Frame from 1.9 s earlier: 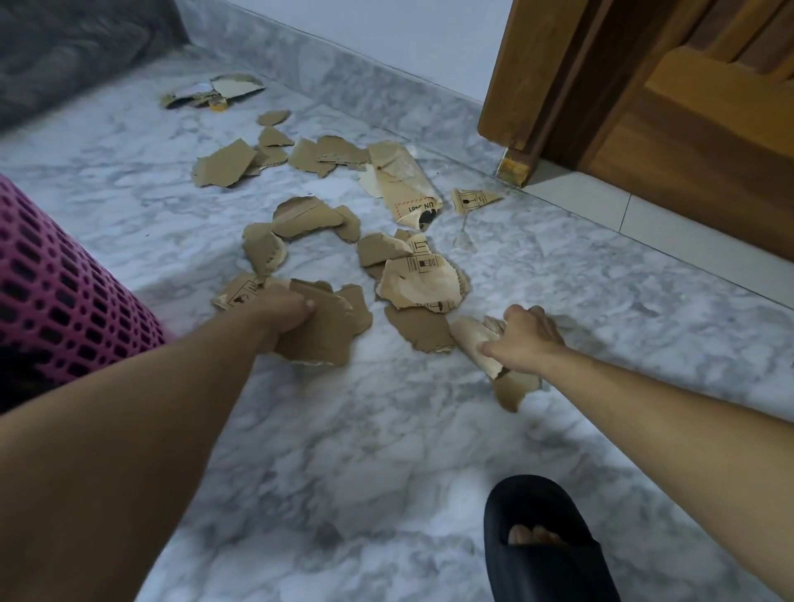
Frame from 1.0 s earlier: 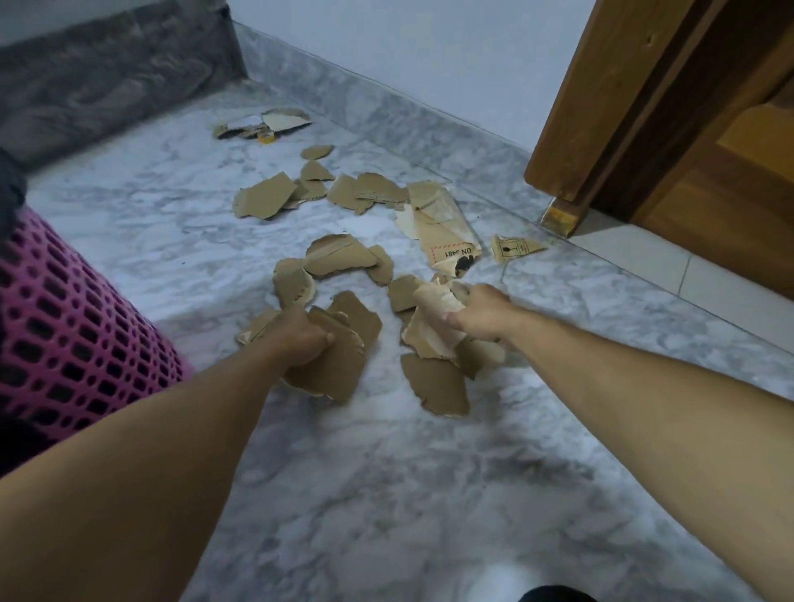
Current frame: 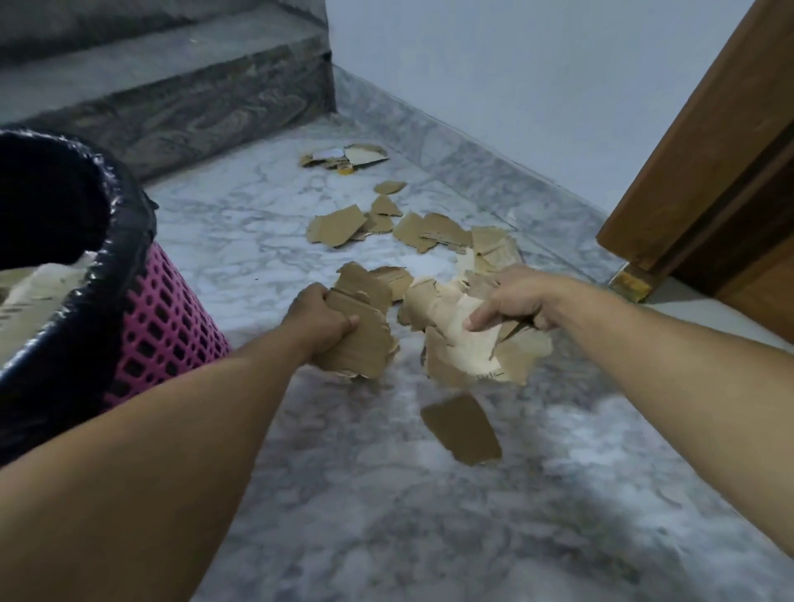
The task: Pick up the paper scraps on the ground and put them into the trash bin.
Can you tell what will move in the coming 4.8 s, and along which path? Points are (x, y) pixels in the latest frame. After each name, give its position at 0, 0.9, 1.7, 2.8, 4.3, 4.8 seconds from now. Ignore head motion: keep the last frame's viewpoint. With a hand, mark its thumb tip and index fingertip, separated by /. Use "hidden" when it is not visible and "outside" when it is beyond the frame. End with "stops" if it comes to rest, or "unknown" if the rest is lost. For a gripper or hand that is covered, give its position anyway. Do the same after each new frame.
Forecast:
pink trash bin with black liner: (93, 292) (93, 292) (101, 347) (199, 247) stops
bunch of brown cardboard scraps: (357, 323) outside outside outside hidden hidden
bunch of pale cardboard scraps: (469, 333) (137, 159) (142, 156) stops
small triangular printed cardboard scrap: hidden hidden hidden hidden (558, 309) (538, 257)
left hand: (359, 315)/(338, 301) outside outside outside (412, 291)/(349, 284) (407, 293)/(368, 289)
right hand: (465, 332)/(476, 315) outside (82, 309)/(56, 284) (210, 175)/(222, 184) (568, 301)/(568, 295) (544, 249)/(546, 260)

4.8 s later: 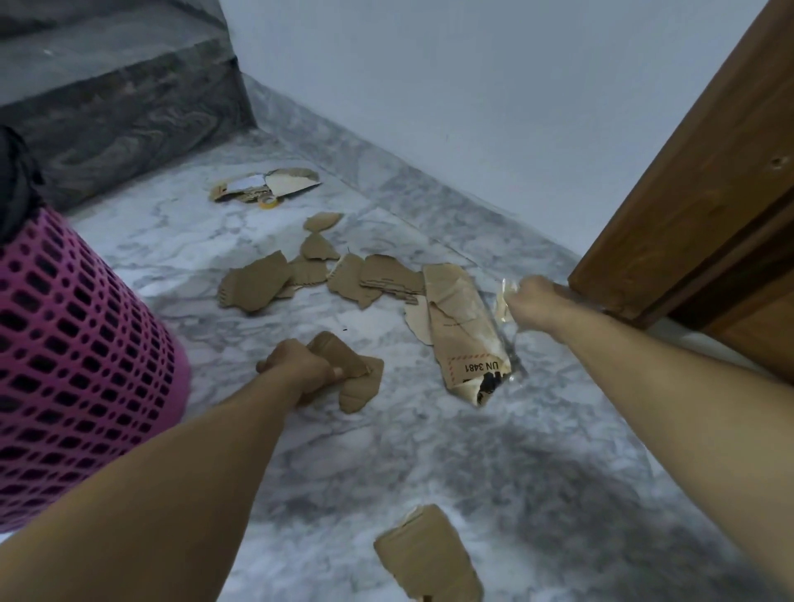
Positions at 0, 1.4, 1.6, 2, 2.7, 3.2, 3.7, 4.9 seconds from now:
bunch of brown cardboard scraps: (333, 360) (391, 357) (349, 337) (258, 274) (294, 294) (334, 396) (286, 487) (175, 587)
long cardboard piece printed UN 3481: (465, 331) (414, 317) (410, 313) (370, 273) (390, 301) (453, 513) (404, 577) outside
left hand: (347, 368)/(300, 360) (379, 379)/(355, 347) (344, 357)/(320, 344) (277, 295)/(218, 279) (292, 296)/(252, 297) (338, 406)/(289, 389) (275, 520)/(242, 502) outside
right hand: (510, 294)/(513, 307) (411, 327)/(437, 297) (412, 315)/(419, 307) (359, 269)/(372, 266) (380, 302)/(385, 288) (456, 511)/(461, 504) (434, 592)/(418, 532) outside

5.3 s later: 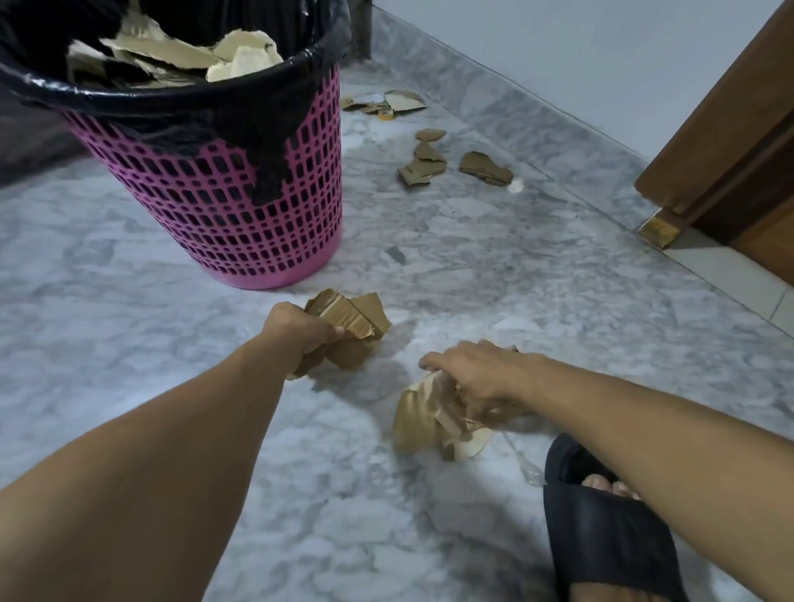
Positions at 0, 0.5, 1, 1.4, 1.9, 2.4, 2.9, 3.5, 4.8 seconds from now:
pink trash bin with black liner: (211, 137) (211, 137) (211, 137) (211, 137) (225, 186) (194, 157) (214, 104) (184, 80) (190, 91)
bunch of brown cardboard scraps: (345, 328) (345, 321) (324, 137) outside (133, 72) hidden hidden hidden hidden
long cardboard piece printed UN 3481: (444, 413) (459, 391) (488, 118) outside (198, 2) stops
oval brown cardboard scraps: (486, 169) (486, 169) (486, 169) (486, 169) (486, 169) (486, 169) (486, 169) (486, 169) (446, 120)
left hand: (345, 331)/(321, 326) (344, 326)/(319, 319) (322, 130)/(307, 132) outside (69, 30)/(8, 10) outside outside outside (411, 172)/(399, 160)
right hand: (472, 415)/(422, 364) (468, 407)/(446, 358) (493, 89)/(489, 69) outside outside outside outside outside (460, 138)/(461, 131)

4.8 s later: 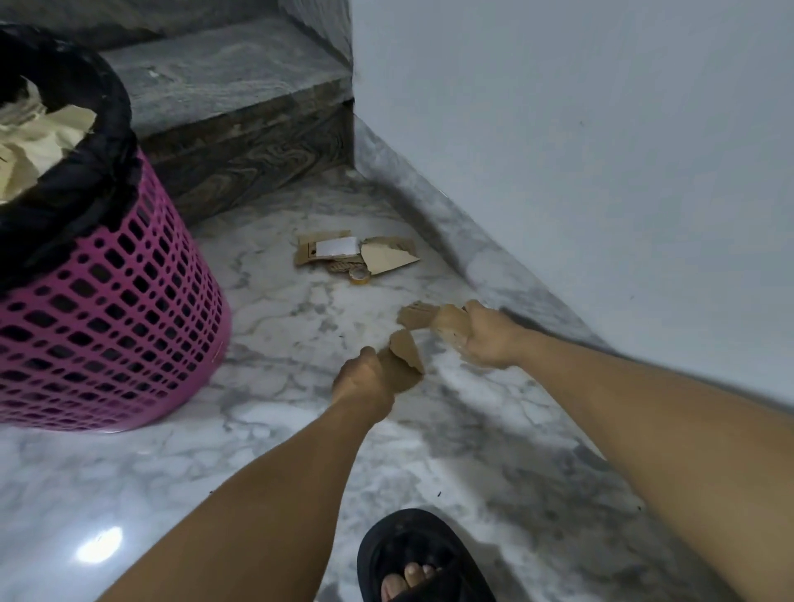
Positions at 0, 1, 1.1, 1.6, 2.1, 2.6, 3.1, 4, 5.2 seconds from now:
bunch of small brown cardboard scraps: (401, 360) (314, 283) (316, 271) (325, 230) (337, 244) (330, 230) (293, 193) (288, 260) outside
oval brown cardboard scraps: (440, 319) (381, 333) (378, 342) (391, 272) (369, 260) (375, 241) (387, 178) (344, 256) outside
bunch of white and tan cardboard scraps: (356, 256) (356, 256) (356, 256) (356, 256) (355, 265) (354, 254) (379, 181) (332, 282) outside
left hand: (383, 391)/(368, 364) (308, 294)/(287, 281) (309, 282)/(288, 271) (318, 242)/(299, 232) (340, 263)/(333, 238) (318, 244)/(316, 223) (294, 212)/(276, 191) (263, 262)/(268, 252) outside
right hand: (461, 341)/(464, 320) (395, 335)/(390, 316) (391, 357)/(392, 321) (401, 278)/(406, 266) (374, 268)/(375, 257) (384, 253)/(384, 245) (382, 179)/(413, 184) (345, 262)/(365, 254) outside

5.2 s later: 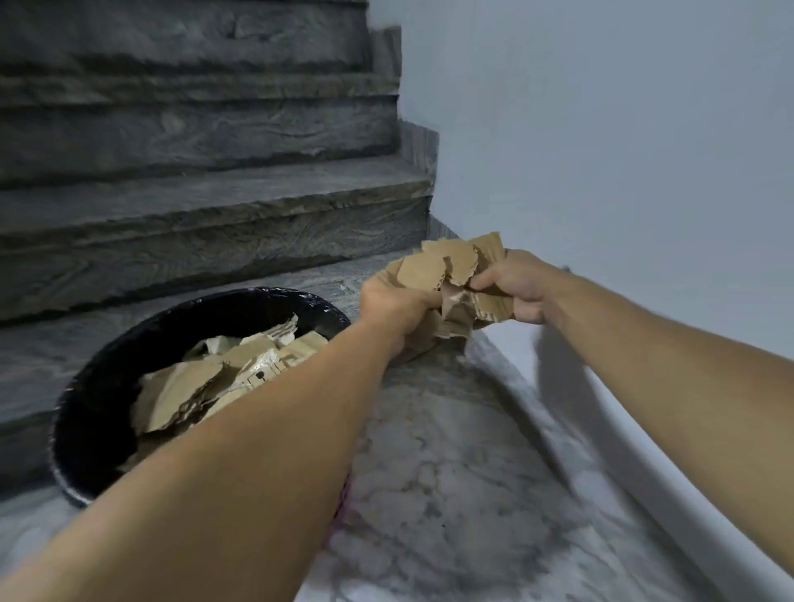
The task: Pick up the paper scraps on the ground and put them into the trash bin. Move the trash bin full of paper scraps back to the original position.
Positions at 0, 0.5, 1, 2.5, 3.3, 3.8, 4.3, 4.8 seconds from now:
pink trash bin with black liner: (186, 391) (186, 391) (186, 391) (249, 422) (255, 426) (219, 380) (259, 399) hidden
bunch of small brown cardboard scraps: (418, 276) (186, 328) (192, 397) hidden hidden hidden hidden hidden
oval brown cardboard scraps: (471, 267) (256, 294) (264, 382) hidden hidden hidden hidden hidden
bunch of white and tan cardboard scraps: (457, 304) (241, 334) (252, 410) hidden hidden hidden hidden hidden
left hand: (451, 303)/(429, 284) (195, 339)/(196, 354) (212, 475)/(239, 397) (105, 409)/(73, 409) (206, 489)/(239, 387) (171, 329)/(148, 300) (146, 332)/(140, 326) (166, 162)/(181, 118)
right hand: (472, 296)/(460, 279) (202, 325)/(275, 302) (276, 434)/(263, 380) (337, 371)/(344, 380) (301, 443)/(257, 402) (321, 378)/(361, 366) (421, 463)/(426, 474) unknown

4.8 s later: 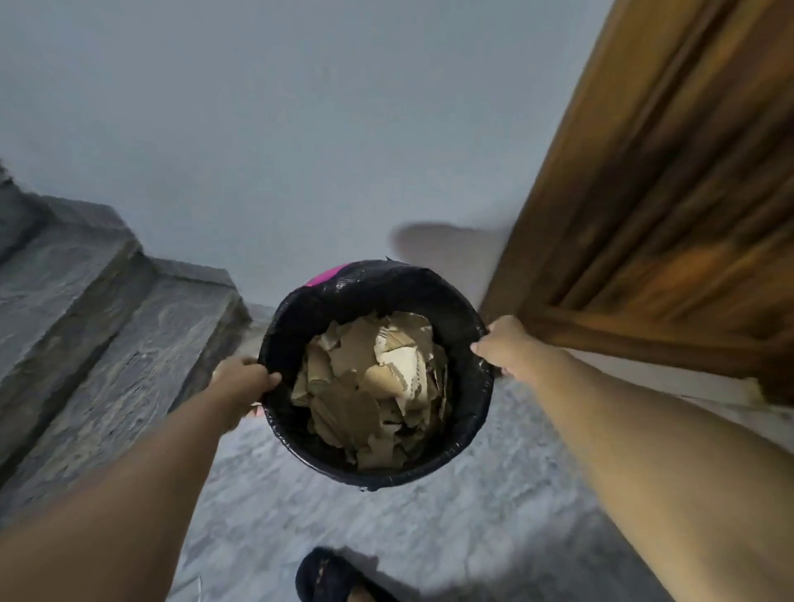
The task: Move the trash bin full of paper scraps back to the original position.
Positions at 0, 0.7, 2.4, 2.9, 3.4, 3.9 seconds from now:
pink trash bin with black liner: (376, 372) outside hidden hidden hidden hidden
left hand: (273, 380)/(272, 376) (747, 472)/(743, 470) unknown
right hand: (470, 349)/(485, 341) outside unknown

